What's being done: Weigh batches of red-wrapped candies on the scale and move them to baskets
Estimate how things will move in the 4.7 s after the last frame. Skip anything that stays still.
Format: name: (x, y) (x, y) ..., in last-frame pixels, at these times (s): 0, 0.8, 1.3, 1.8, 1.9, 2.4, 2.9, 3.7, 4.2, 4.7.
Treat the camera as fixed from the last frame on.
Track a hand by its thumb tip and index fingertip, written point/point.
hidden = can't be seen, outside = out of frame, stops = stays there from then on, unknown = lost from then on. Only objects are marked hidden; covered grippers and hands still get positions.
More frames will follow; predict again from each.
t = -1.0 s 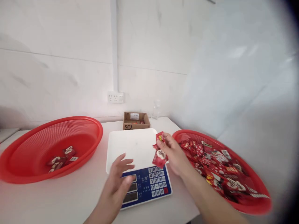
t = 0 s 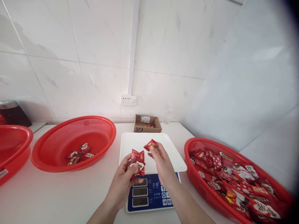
bright red candy with black lettering: (138, 157) (139, 161) (158, 153) (156, 153) (155, 148) (160, 145) (157, 149) hidden hidden hidden
dark red candy with white oval label: (137, 168) (133, 170) (124, 162) (125, 162) (124, 161) (126, 162) (125, 162) (124, 159) stops
left hand: (137, 161)/(136, 153) (139, 167)/(136, 161) (129, 160)/(129, 159) (128, 160)/(128, 159) (128, 160)/(127, 158) (128, 161)/(126, 159) stops
right hand: (151, 144)/(148, 144) (143, 159)/(137, 157) (159, 146)/(156, 147) (157, 153)/(150, 149) (157, 151)/(150, 147) (163, 146)/(159, 138) (158, 147)/(154, 144) (148, 140)/(145, 143) (151, 144)/(146, 147) (149, 143)/(145, 147)

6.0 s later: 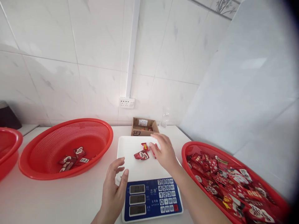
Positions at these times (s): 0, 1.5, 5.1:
left hand: (125, 170)/(124, 161) (127, 172)/(125, 162) (155, 201)/(149, 173)
right hand: (150, 143)/(149, 136) (146, 150)/(142, 142) (163, 194)/(156, 189)

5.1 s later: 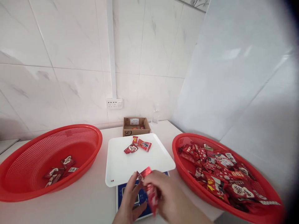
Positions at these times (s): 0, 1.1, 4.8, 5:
red wrapped candy: (146, 174) (134, 160) (141, 161) (141, 161)
dark red candy with white label: (152, 200) (114, 180) (142, 155) (142, 155)
red polka-dot candy: (151, 192) (98, 198) hidden (201, 176)
red perforated plastic basket: (51, 162) (51, 162) (59, 149) (60, 156)
left hand: (141, 203)/(137, 174) (104, 184)/(106, 179) (75, 163)/(77, 160) (88, 164)/(91, 160)
right hand: (152, 193)/(145, 189) (138, 164)/(132, 159) unknown

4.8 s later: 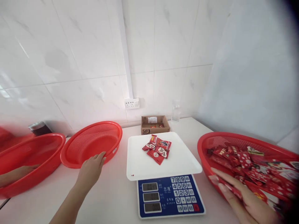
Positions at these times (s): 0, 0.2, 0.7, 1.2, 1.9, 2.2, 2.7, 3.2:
red wrapped candy: (156, 156) (156, 156) (156, 156) (156, 156) (156, 156) (156, 156) (151, 163) (150, 161)
red perforated plastic basket: (92, 144) (93, 150) (92, 156) stops
left hand: (103, 156)/(105, 154) (112, 158)/(115, 155) (160, 155)/(159, 148) unknown

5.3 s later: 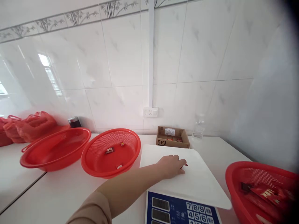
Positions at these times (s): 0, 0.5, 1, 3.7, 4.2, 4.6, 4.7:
red polka-dot candy: hidden hidden (200, 182) (169, 155) stops
red candy with gold lettering: hidden hidden hidden hidden hidden (236, 156) (215, 157)
red polka-dot candy: hidden hidden hidden hidden outside (279, 210) (252, 210)
dark red wrapped candy: hidden hidden hidden hidden hidden (256, 190) (233, 184)
left hand: (187, 174)/(186, 166) (133, 146)/(132, 145) (129, 178)/(133, 170) unknown

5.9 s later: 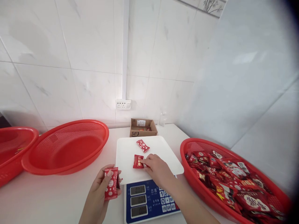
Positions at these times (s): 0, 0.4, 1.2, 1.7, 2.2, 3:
red candy with gold lettering: (139, 162) (135, 156) stops
small red wrapped candy: hidden (146, 159) (153, 153) (154, 151) stops
red polka-dot candy: (111, 184) (110, 183) (111, 185) (115, 185) (152, 158) (148, 161)
dark red wrapped candy: (118, 182) (118, 181) (119, 184) (122, 177) (114, 181) (134, 194)
left hand: (113, 170)/(113, 166) (112, 169)/(112, 166) (111, 170)/(113, 168) (117, 176)/(114, 169) (121, 180)/(112, 169) (134, 192)/(123, 172)
right hand: (146, 167)/(139, 163) (145, 158)/(141, 154) (154, 156)/(150, 154) (128, 191)/(127, 178) (152, 163)/(152, 159) (135, 196)/(130, 186)

